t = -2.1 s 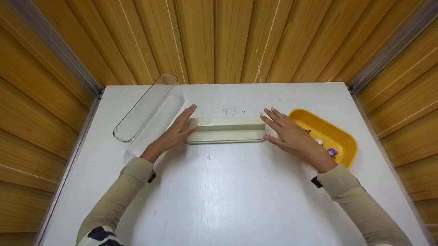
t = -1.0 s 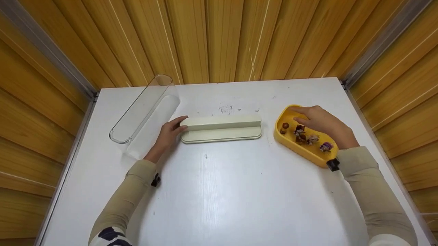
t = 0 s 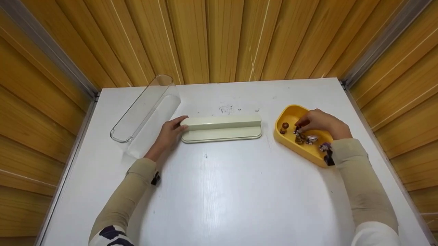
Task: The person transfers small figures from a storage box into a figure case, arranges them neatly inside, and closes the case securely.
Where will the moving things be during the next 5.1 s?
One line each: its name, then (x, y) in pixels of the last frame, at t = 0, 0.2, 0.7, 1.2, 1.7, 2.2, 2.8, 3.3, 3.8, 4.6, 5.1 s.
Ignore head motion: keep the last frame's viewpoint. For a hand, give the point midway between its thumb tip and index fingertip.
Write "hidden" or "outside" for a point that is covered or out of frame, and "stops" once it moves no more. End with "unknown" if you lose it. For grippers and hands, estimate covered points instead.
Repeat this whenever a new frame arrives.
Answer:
small figure with red and black head and blue-white body: (298, 129) (298, 129) (297, 130) (298, 129) (294, 119) (280, 114) (261, 120) (254, 125) stops
right hand: (301, 131) (301, 131) (300, 134) (300, 131) (297, 121) (283, 117) (264, 123) (257, 128) (255, 131) (254, 129) (263, 124)

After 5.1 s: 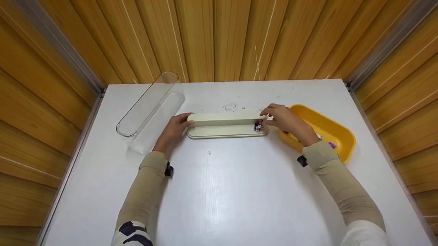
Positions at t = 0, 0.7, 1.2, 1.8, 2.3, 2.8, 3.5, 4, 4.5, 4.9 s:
small figure with round brown head: (288, 127) (288, 127) (287, 128) (287, 127) (289, 116) (279, 115) (259, 122) (251, 124) (247, 126) (246, 127)
right hand: (266, 123) (293, 124) (290, 127) (290, 127) (293, 117) (284, 116) (263, 125) (254, 124) (249, 127) (247, 128)

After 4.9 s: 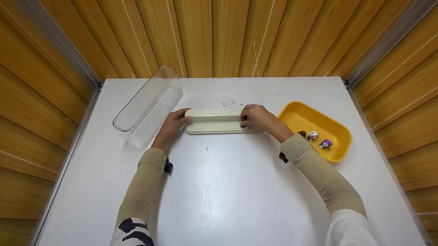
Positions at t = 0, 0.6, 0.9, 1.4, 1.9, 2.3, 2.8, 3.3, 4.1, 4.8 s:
small white figure with blue details: (313, 136) (313, 136) (313, 136) (313, 136) (313, 136) (312, 136) (312, 136) (312, 136) (311, 136) (312, 126)
right hand: (245, 124) (247, 123) (267, 118) (304, 121) (314, 134) (315, 138) (315, 139) (315, 138) (314, 138) (317, 128)

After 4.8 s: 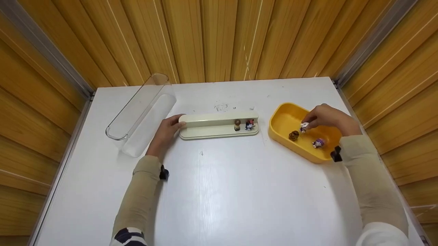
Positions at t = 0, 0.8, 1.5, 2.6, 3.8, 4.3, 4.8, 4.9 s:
small white figure with blue details: (304, 126) (301, 125) (295, 123) (284, 122) (270, 122) (261, 122) (254, 123) (252, 123)
right hand: (309, 128) (305, 127) (298, 125) (288, 125) (273, 125) (265, 125) (258, 127) (256, 127)

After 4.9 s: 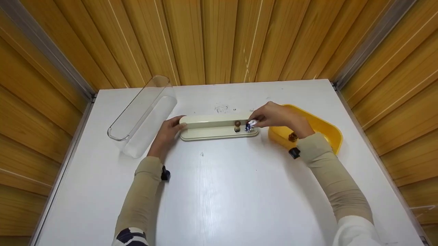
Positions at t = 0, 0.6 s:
small white figure with blue details: (252, 124) (240, 126)
right hand: (256, 128) (243, 129)

